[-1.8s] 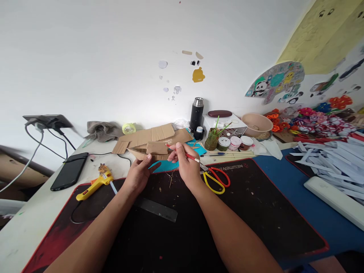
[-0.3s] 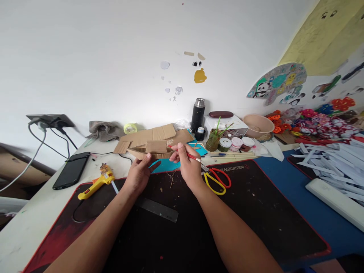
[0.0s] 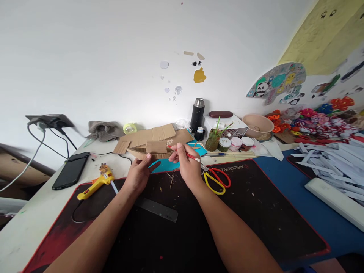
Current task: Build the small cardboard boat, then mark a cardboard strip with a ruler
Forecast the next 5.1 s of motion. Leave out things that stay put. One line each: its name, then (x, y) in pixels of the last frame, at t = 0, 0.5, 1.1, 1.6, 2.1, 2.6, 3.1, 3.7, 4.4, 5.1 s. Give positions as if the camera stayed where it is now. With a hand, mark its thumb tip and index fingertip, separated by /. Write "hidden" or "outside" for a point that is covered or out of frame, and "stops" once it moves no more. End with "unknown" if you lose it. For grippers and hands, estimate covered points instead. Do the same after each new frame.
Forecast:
red pencil: (184, 153) (182, 153) (181, 154) (181, 153) (181, 154) (180, 155) (178, 157) stops
right hand: (179, 141)/(170, 149) (176, 143)/(168, 151) (175, 143)/(167, 151) (176, 143)/(168, 151) (176, 143)/(168, 152) (174, 145)/(166, 154) (172, 146)/(165, 155) stops

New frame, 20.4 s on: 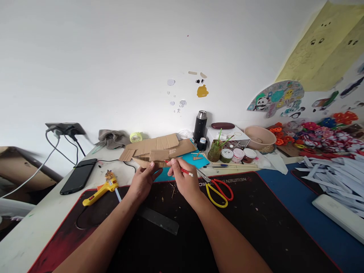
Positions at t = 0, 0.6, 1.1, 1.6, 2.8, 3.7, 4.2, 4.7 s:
red pencil: (178, 168) (178, 168) (178, 168) (178, 168) (178, 168) (172, 173) stops
right hand: (172, 158)/(166, 167) (172, 158)/(166, 167) (172, 158)/(166, 167) (172, 158)/(166, 166) (172, 158)/(166, 167) (165, 166)/(159, 174) stops

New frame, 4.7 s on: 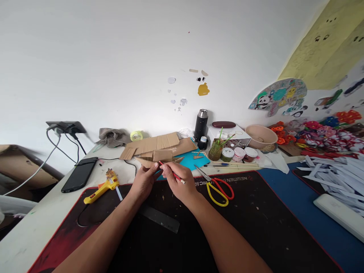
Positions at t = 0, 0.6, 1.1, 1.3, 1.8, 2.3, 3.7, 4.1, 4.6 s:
red pencil: (172, 172) (172, 172) (172, 172) (172, 172) (172, 172) (184, 164) (177, 167) stops
right hand: (164, 165)/(159, 172) (164, 165)/(161, 173) (164, 165)/(161, 173) (164, 165)/(161, 173) (164, 165)/(160, 173) (178, 154)/(170, 161) (171, 158)/(165, 166) stops

